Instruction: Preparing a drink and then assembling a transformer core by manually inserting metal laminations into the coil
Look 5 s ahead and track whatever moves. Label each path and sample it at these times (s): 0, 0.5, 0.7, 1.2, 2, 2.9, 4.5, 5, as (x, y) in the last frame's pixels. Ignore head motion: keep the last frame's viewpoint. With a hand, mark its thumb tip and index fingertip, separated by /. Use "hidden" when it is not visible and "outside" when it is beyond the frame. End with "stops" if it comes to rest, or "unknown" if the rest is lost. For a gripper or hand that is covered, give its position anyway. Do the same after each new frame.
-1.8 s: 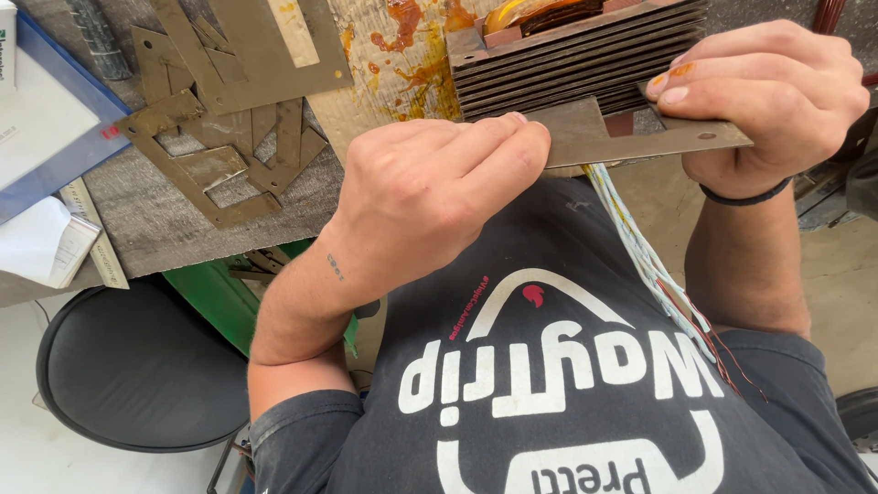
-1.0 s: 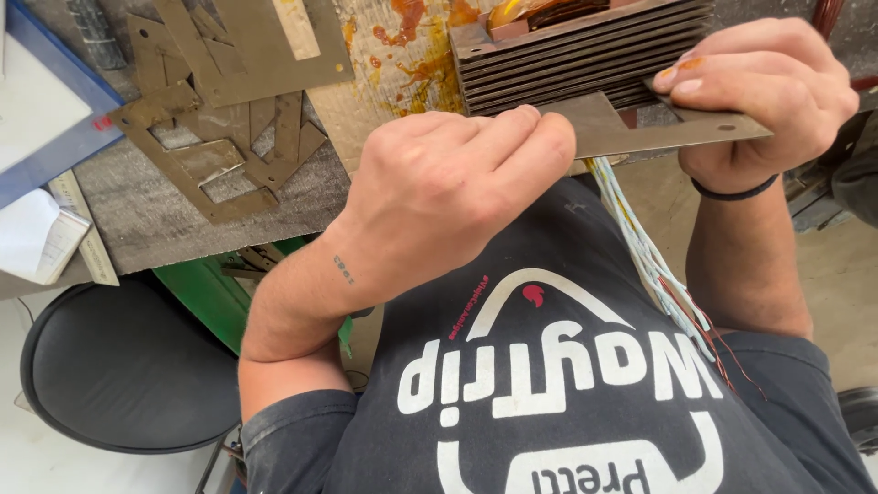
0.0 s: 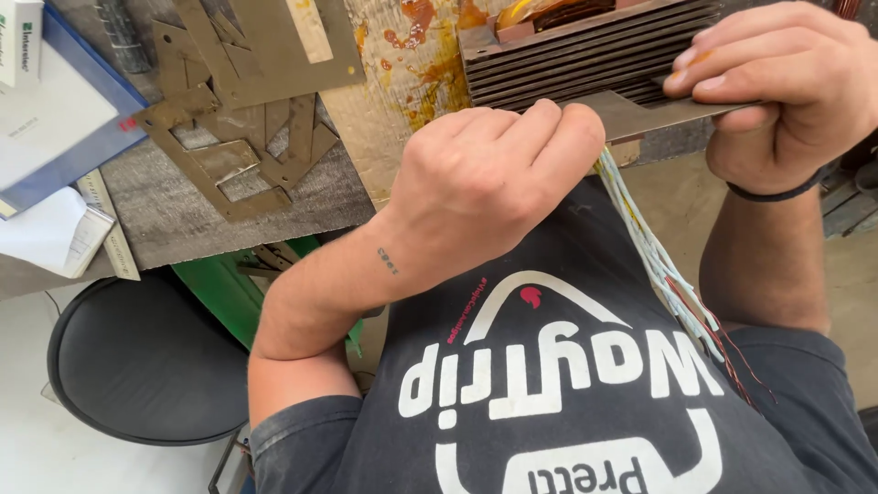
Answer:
transformer core with coil and wires: (587, 58) (587, 58) (604, 60) (592, 63) (601, 55) (601, 48) (611, 45) (599, 48)
E-shaped metal lamination: (624, 119) (627, 121) (620, 126) (623, 127) (638, 116) (625, 116) (615, 101) (608, 99)
left hand: (541, 106)/(556, 141) (572, 145)/(562, 139) (512, 136)/(544, 127) (515, 135)/(549, 132) (542, 135)/(563, 121) (546, 129)/(564, 120) (547, 115)/(540, 54) (534, 112)/(503, 50)
right hand: (745, 110)/(700, 91) (777, 132)/(659, 103) (748, 144)/(667, 106) (742, 151)/(681, 107) (771, 93)/(656, 72) (800, 80)/(674, 90) (715, 83)/outside (677, 81)/outside

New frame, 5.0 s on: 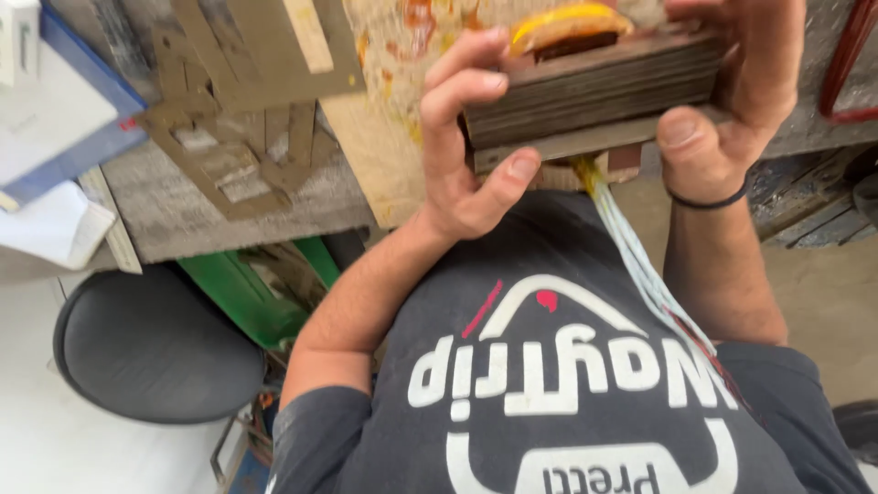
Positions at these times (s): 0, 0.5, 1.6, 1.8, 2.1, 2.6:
transformer core with coil and wires: (593, 85) (547, 113) (513, 129) (505, 129) (494, 134) (522, 124)
left hand: (525, 150)/(495, 92) (513, 155)/(500, 66) (477, 158)/(492, 71) (469, 159)/(486, 82) (491, 176)/(494, 76) (470, 155)/(492, 77)
right hand: (668, 120)/outside (583, 116)/(578, 65) (527, 93)/(547, 53) (493, 144)/(493, 80) (459, 167)/(453, 72) (516, 131)/(512, 46)

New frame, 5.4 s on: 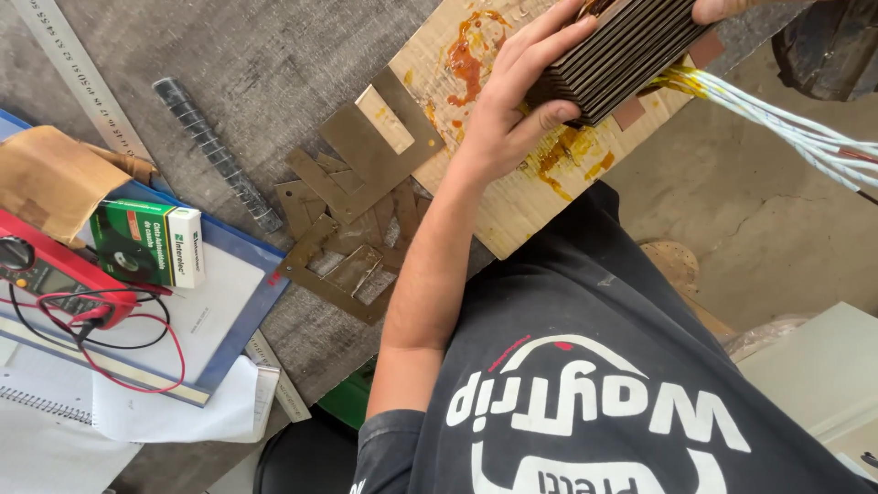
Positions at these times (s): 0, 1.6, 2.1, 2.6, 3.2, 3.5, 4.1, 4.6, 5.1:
transformer core with coil and wires: (624, 52) (616, 31) (622, 17) stops
E-shaped metal lamination: (364, 148) (376, 155) (600, 178) outside (732, 7) outside outside outside (732, 29)
left hand: (572, 110)/(584, 27) (402, 164)/(369, 92) (481, 246)/(455, 222) (625, 116)/(610, 72) (590, 109)/(600, 89) (586, 101)/(594, 81) (589, 101)/(596, 79) (588, 101)/(593, 81) (594, 105)/(599, 85)

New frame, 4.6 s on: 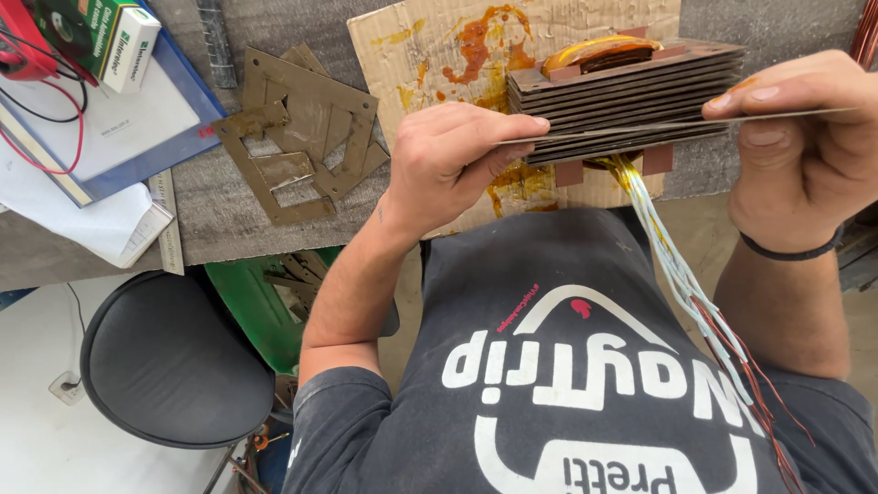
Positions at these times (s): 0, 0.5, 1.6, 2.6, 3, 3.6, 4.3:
E-shaped metal lamination: (669, 125) (646, 152) (626, 153) (628, 157) (628, 158) (642, 146) (639, 143)
left hand: (527, 143)/(539, 128) (524, 148)/(542, 135) (482, 131)/(529, 134) (486, 129)/(530, 134) (490, 129)/(531, 136) (504, 126)/(536, 133) (505, 124)/(538, 131)
right hand: (765, 114)/(761, 103) (780, 140)/(753, 115) (763, 110)/(721, 135) (760, 118)/(714, 141) (757, 126)/(720, 140) (756, 108)/(727, 124) (754, 90)/(723, 116)

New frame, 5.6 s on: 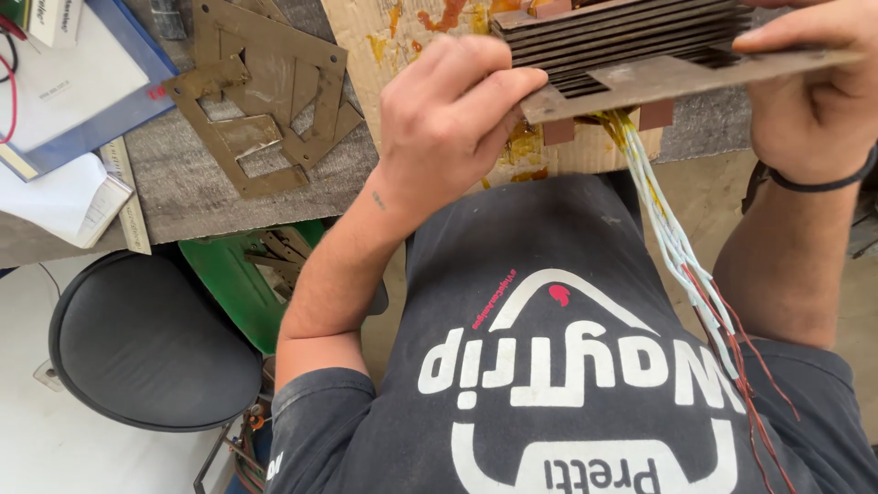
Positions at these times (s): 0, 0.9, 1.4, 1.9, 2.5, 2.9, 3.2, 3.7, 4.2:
transformer core with coil and wires: (615, 38) (657, 10) (663, 5) (660, 14) (650, 12) (653, 11) (653, 28) (599, 66) (568, 54)
E-shaped metal lamination: (665, 82) (689, 60) (689, 55) (691, 66) (682, 68) (682, 61) (677, 82) (622, 98) (597, 100)
left hand: (522, 79)/(535, 73) (606, 82)/outside (594, 81)/(624, 76) (592, 80)/(624, 79) (590, 74)/(626, 79) (596, 75)/(631, 65) (591, 86)/(632, 80) (580, 95)/(609, 4) (563, 75)/outside
right hand: (758, 59)/(758, 35) (789, 73)/outside (786, 43)/outside (786, 59)/(707, 22) (778, 68)/(728, 86) (782, 50)/(728, 76) (770, 67)/(731, 63) (564, 158)/outside (540, 111)/outside

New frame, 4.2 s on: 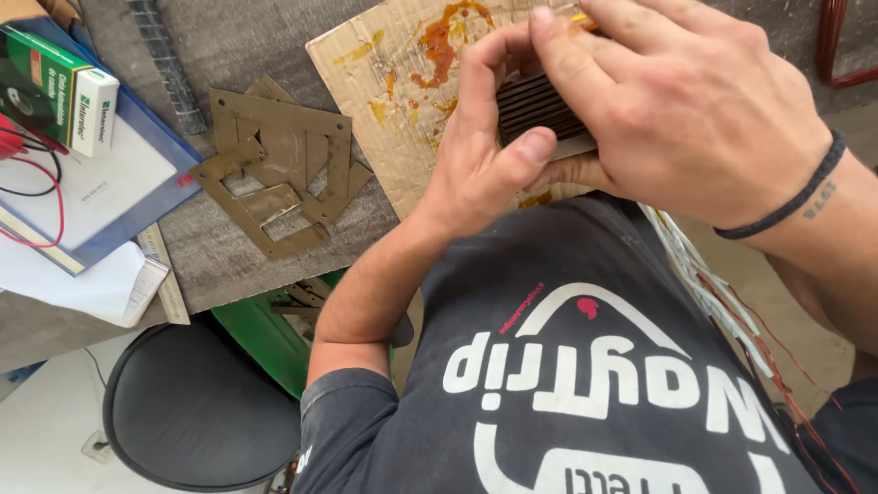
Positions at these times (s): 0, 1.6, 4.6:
transformer core with coil and wires: (542, 103) (529, 124) (544, 125)
E-shaped metal lamination: (573, 145) (531, 155) hidden
left hand: (538, 134)/(533, 37) (507, 143)/(514, 91) (520, 148)/(526, 79)
right hand: (525, 159)/(548, 27) (520, 134)/(489, 95) (565, 96)/(560, 88)

